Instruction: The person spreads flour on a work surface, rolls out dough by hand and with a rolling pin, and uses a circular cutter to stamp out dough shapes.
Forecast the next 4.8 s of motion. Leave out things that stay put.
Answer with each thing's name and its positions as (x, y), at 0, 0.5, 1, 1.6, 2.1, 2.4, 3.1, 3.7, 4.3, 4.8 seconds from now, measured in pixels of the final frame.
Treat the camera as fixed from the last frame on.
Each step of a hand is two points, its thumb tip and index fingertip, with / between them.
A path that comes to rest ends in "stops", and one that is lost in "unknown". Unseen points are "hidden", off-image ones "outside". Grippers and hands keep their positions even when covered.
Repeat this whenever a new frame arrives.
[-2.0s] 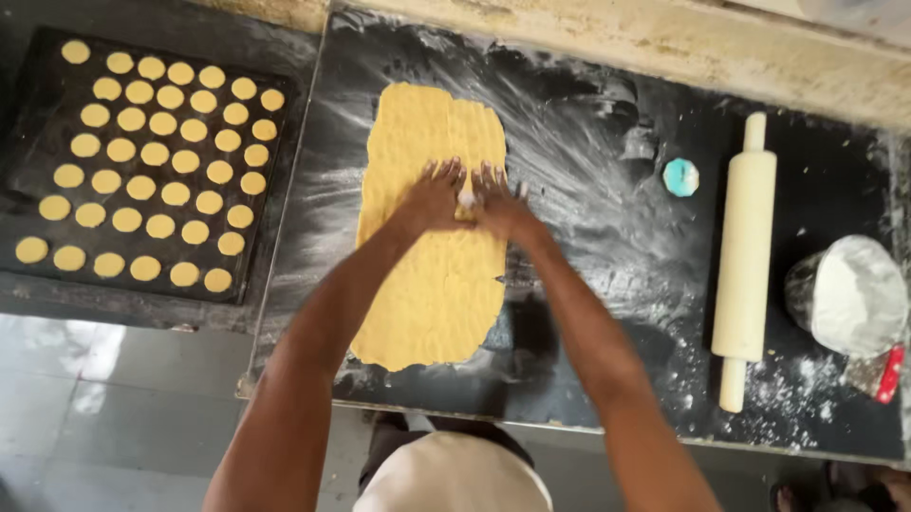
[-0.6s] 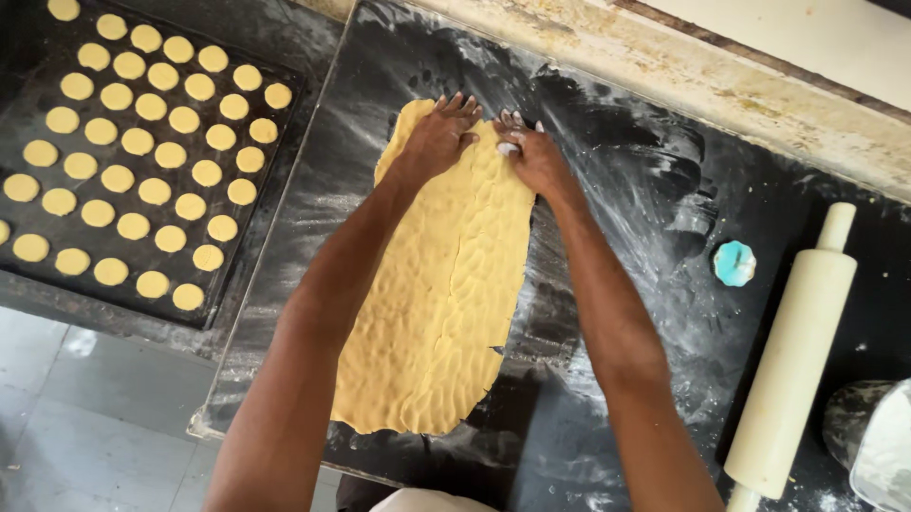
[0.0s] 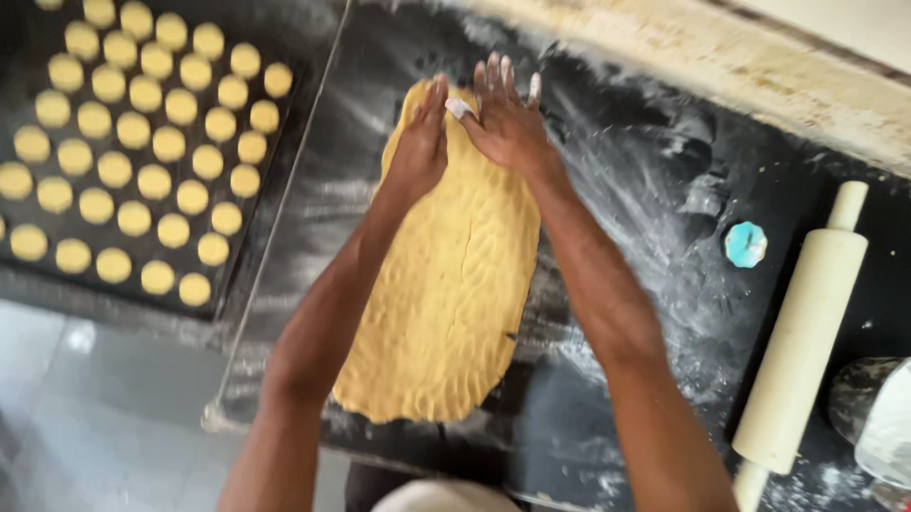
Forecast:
yellow dough sheet: (444, 263) (440, 236) (426, 247) (427, 277) (420, 300) (422, 296) (465, 270) (486, 258) (456, 246) (442, 296)
left hand: (449, 146)/(449, 93) (464, 406)/(459, 339) (457, 431)/(448, 366) (409, 470)/(360, 381) (409, 464)/(357, 377) (443, 474)/(445, 406) (570, 283)/(561, 215) (607, 192)/(580, 138) (556, 317)/(541, 263) (492, 431)/(475, 365)
right hand: (458, 133)/(479, 84) (433, 171)/(454, 115) (404, 252)/(432, 202) (388, 338)/(421, 293) (379, 373)/(399, 332) (516, 434)/(532, 372) (593, 370)/(584, 307) (607, 358)/(593, 306) (634, 381)/(639, 325) (507, 269)/(537, 211)

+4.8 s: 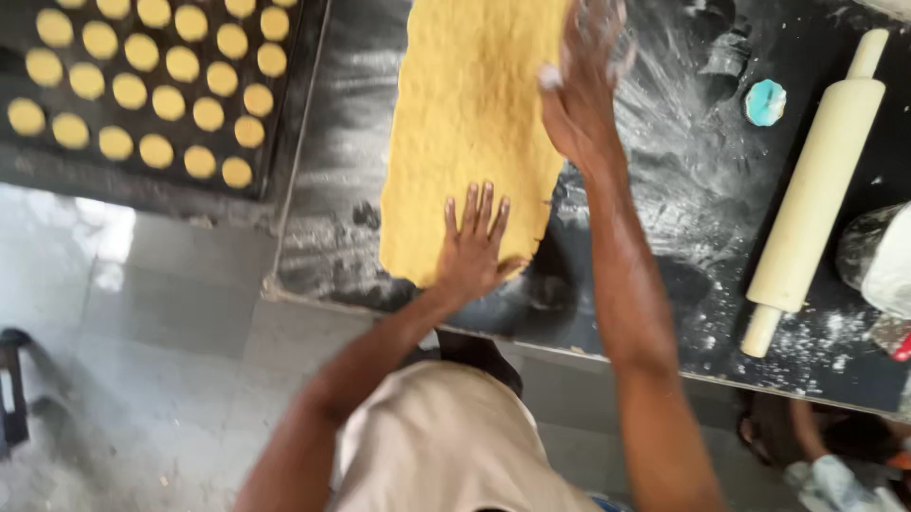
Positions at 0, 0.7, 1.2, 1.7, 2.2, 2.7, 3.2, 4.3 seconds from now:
yellow dough sheet: (477, 121) (478, 121) (456, 109) (474, 112) (502, 112) (517, 112) (484, 75) (500, 115)
left hand: (527, 261)/(508, 201) (493, 296)/(474, 229) (432, 282)/(375, 212) (475, 310)/(457, 229) (628, 68)/outside (655, 59)/outside (598, 141)/(575, 82) (585, 167)/(544, 101)
right hand: (543, 69)/(571, 7) (438, 143)/(469, 89) (406, 221)/(433, 169) (541, 233)/(562, 186) (634, 207)/(622, 163) (630, 199)/(620, 165) (633, 169)/(633, 137) (512, 17)/outside

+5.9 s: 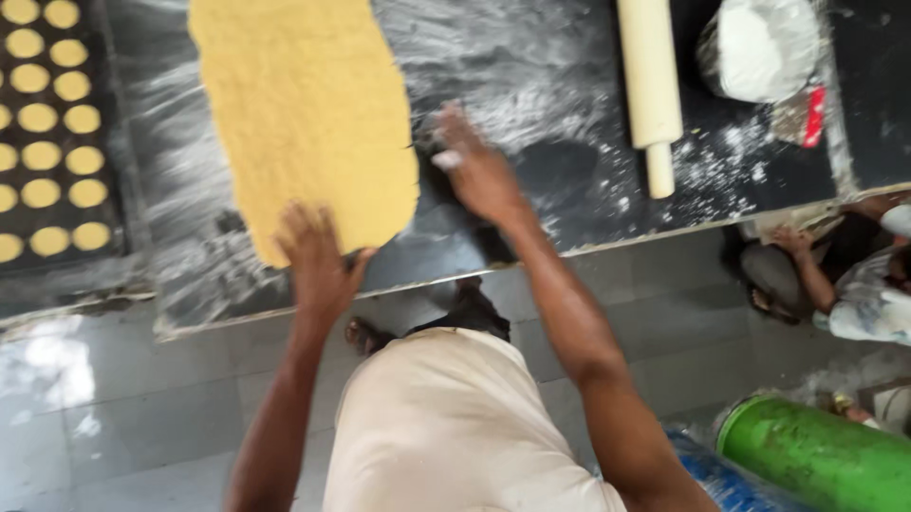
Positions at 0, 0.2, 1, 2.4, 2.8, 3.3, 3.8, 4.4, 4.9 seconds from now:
cream rolling pin: (646, 36) (646, 36) (646, 36) (628, 18) (572, 90) (373, 224) (332, 157) (279, 17) (298, 209)
left hand: (372, 248)/(319, 204) (338, 256)/(278, 229) (213, 359)/(142, 358) (659, 142)/(640, 147) (544, 210)/(539, 205) (228, 276)/(225, 278) (171, 172)/(178, 194) (109, 30)/(119, 45) (163, 239)/(177, 248)
right hand: (450, 157)/(448, 115) (712, 71)/(703, 54) (690, 16)/outside (714, 170)/(705, 158) (584, 142)/(536, 139) (532, 140)/(508, 134) (480, 79)/(486, 100) outside (460, 180)/(472, 174)

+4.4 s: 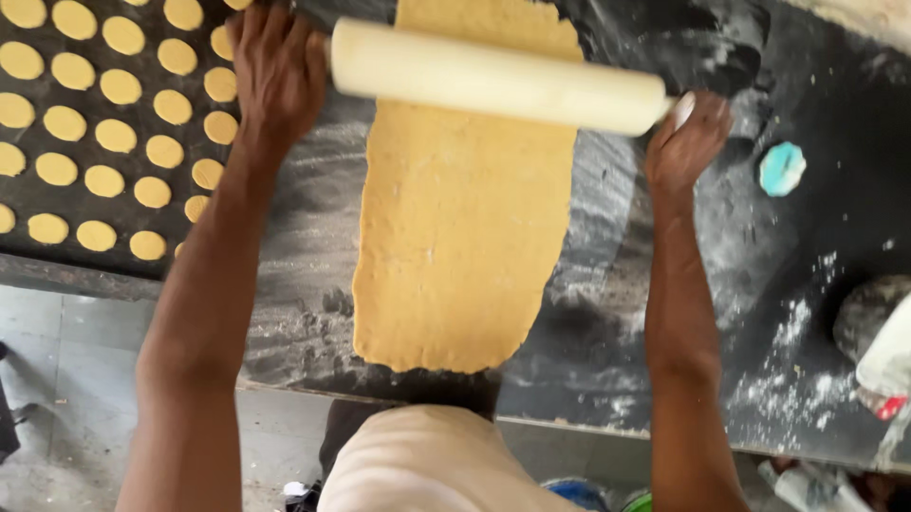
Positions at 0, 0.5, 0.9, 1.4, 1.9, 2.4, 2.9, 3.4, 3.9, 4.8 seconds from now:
cream rolling pin: (498, 77) (428, 355) (496, 178) (514, 30) (509, 32) (445, 289) (454, 284) (510, 32) (453, 302) (486, 436)
left hand: (308, 38)/(307, 46) (278, 325)/(281, 317) (324, 117)/(316, 142) outside outside (282, 256)/(282, 250) (286, 227)/(288, 237) outside (289, 264)/(287, 256) (379, 345)/(362, 352)
right hand: (675, 103)/(691, 95) (587, 367)/(596, 353) (671, 183)/(665, 203) (693, 41)/(690, 61) (688, 65)/(698, 59) (613, 301)/(611, 285) (628, 280)/(620, 290) (684, 48)/(684, 56) (603, 315)/(616, 299) (616, 469)/(609, 462)

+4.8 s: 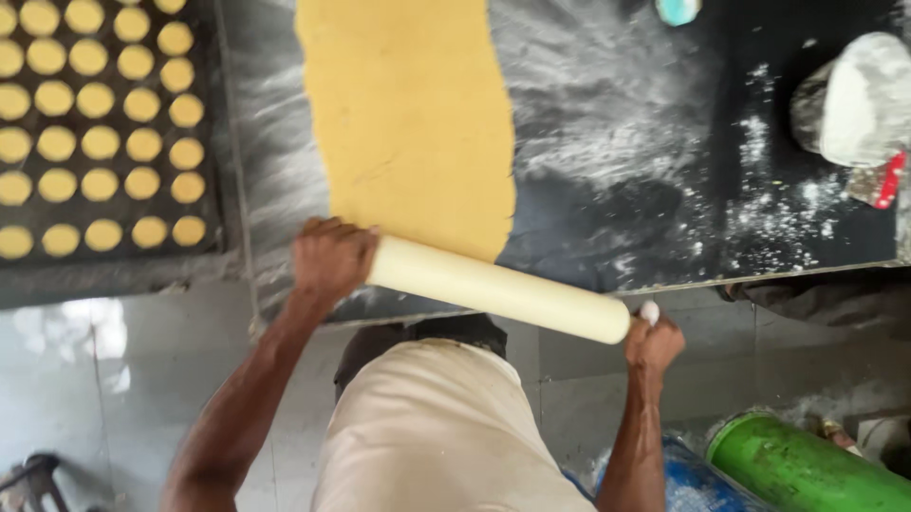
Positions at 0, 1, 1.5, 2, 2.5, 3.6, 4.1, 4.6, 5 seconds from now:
cream rolling pin: (498, 289) (754, 90) stops
turquoise round cookie cutter: (678, 7) outside (575, 160) (430, 256) (354, 254) (337, 67) outside outside (374, 52)
left hand: (374, 230)/(363, 249) (377, 155)/(375, 127) (257, 217)/(252, 204) (286, 234)/(279, 222) (292, 224)/(285, 210) (307, 216)/(303, 202) (316, 217)/(314, 198) (322, 224)/(319, 208) (297, 233)/(293, 219)
right hand: (645, 312)/(639, 315) outside (583, 160)/(578, 149) (443, 267)/(439, 250) (363, 260)/(360, 245) (343, 61)/(341, 64) outside outside (381, 53)/(380, 44)

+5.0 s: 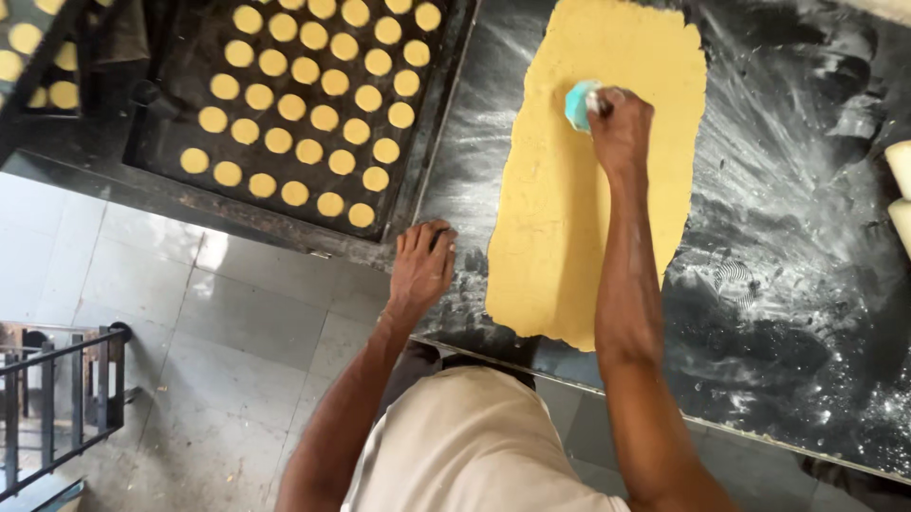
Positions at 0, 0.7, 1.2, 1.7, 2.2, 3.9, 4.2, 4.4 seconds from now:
turquoise round cookie cutter: (584, 105) (529, 222) (567, 290) (566, 236) (609, 197) (678, 58) (653, 92) (654, 110)
left hand: (449, 247)/(451, 233) (419, 251)/(418, 236) (421, 254)/(422, 240) (424, 240)/(426, 230) (430, 243)/(434, 231) (448, 220)/(455, 206) stops
right hand: (590, 108)/(592, 99) (531, 221)/(536, 208) (570, 294)/(579, 284) (575, 237)/(581, 231) (634, 204)/(631, 195) (686, 53)/(686, 45) (670, 87)/(670, 79) (655, 115)/(657, 98)

